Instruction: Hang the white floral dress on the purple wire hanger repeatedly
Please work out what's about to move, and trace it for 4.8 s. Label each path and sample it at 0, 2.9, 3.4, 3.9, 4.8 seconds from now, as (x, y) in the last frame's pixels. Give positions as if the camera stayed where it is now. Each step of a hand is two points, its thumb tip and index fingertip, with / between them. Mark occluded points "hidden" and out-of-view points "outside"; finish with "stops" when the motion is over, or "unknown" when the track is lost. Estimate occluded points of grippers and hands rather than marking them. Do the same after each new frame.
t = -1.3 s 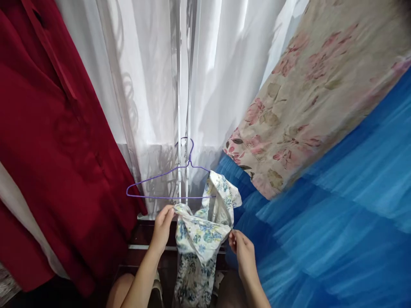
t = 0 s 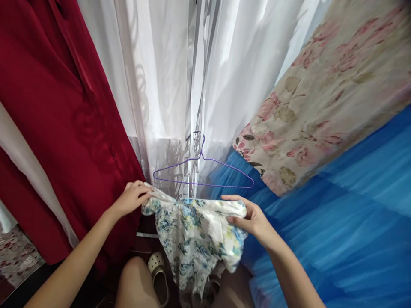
white dress with blue flowers: (193, 235) hidden hidden (171, 223) (183, 215)
purple wire hanger: (202, 169) hidden hidden (189, 168) (189, 168)

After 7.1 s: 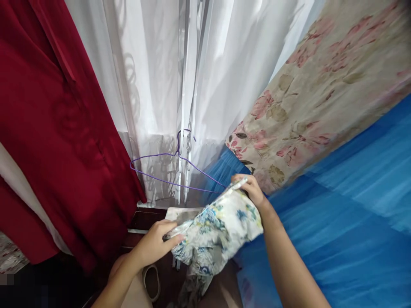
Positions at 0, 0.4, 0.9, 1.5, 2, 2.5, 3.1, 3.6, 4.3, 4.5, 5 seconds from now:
white dress with blue flowers: (215, 233) (181, 223) (174, 205) (179, 211) (107, 260) (174, 213) (181, 223) (174, 222) (197, 210) (185, 207) (188, 212)
purple wire hanger: (179, 169) (179, 169) (173, 163) (168, 156) (130, 202) (201, 158) (191, 166) stops
right hand: (232, 187)/(233, 189) (202, 179)/(191, 167) (198, 177)/(191, 170) (217, 168)/(213, 181) (183, 227)/(184, 188) (224, 198)/(231, 171) (216, 239)/(214, 235) (183, 233)/(184, 250) (191, 226)/(190, 240) (198, 191)/(194, 203) (194, 182)/(193, 193)

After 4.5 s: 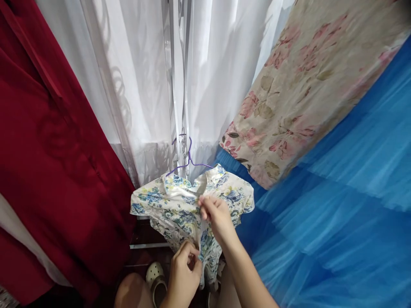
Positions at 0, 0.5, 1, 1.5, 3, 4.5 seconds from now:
white dress with blue flowers: (189, 214) (194, 219) (195, 220) (184, 208) (200, 282) (183, 225)
left hand: (195, 262)/(199, 261) (183, 219)/(183, 207) (188, 188)/(189, 190) (150, 172)/(147, 173) (190, 302)/(188, 286) (147, 200)/(147, 204)
right hand: (201, 196)/(199, 208) (197, 187)/(196, 198) (192, 189)/(195, 198) (193, 201)/(200, 212) (206, 254)/(201, 251) (210, 189)/(206, 183)

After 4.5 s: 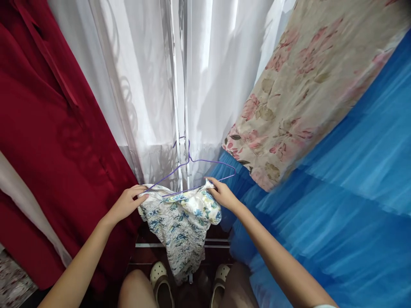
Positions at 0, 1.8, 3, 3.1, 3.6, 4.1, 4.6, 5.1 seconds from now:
white dress with blue flowers: (182, 222) (197, 221) hidden hidden (165, 236) (169, 226) (173, 229) (172, 228)
purple wire hanger: (190, 174) (188, 173) hidden hidden (176, 177) stops
left hand: (149, 197)/(149, 201) (141, 193)/(144, 191) unknown
right hand: (209, 189)/(206, 183) (231, 192)/(229, 188) (227, 285)/(211, 279) unknown

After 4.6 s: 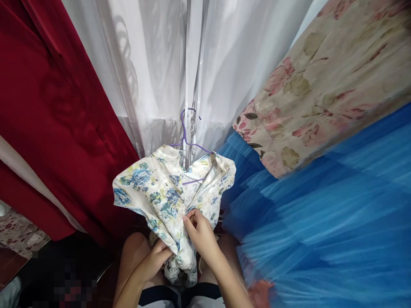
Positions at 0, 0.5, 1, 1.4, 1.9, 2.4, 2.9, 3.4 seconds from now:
white dress with blue flowers: (173, 205) (173, 204) (175, 192) (178, 194) (175, 189) (182, 212) (191, 249) (205, 207)
left hand: (179, 248)/(181, 236) (148, 227)/(145, 223) (185, 226)/(185, 231) (174, 202)/(175, 192) (145, 144)/(148, 143) (147, 179)/(147, 184) (204, 222)/(210, 213) (173, 203)/(172, 209)
right hand: (186, 218)/(187, 221) (191, 227)/(190, 235) (189, 183)/(184, 191) (184, 170)/(180, 179) (182, 180)/(180, 187) (197, 204)/(195, 213) (196, 230)/(192, 229) (222, 158)/(222, 160)

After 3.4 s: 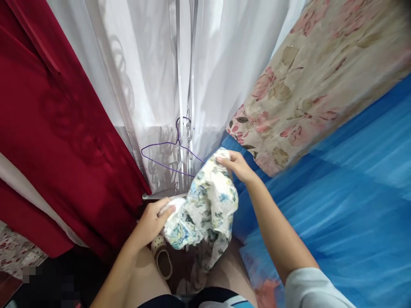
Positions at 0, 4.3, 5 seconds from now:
white dress with blue flowers: (205, 210) (184, 208) (200, 194)
right hand: (219, 161)/(219, 163) (189, 221)/(186, 235) (193, 207)/(189, 219)

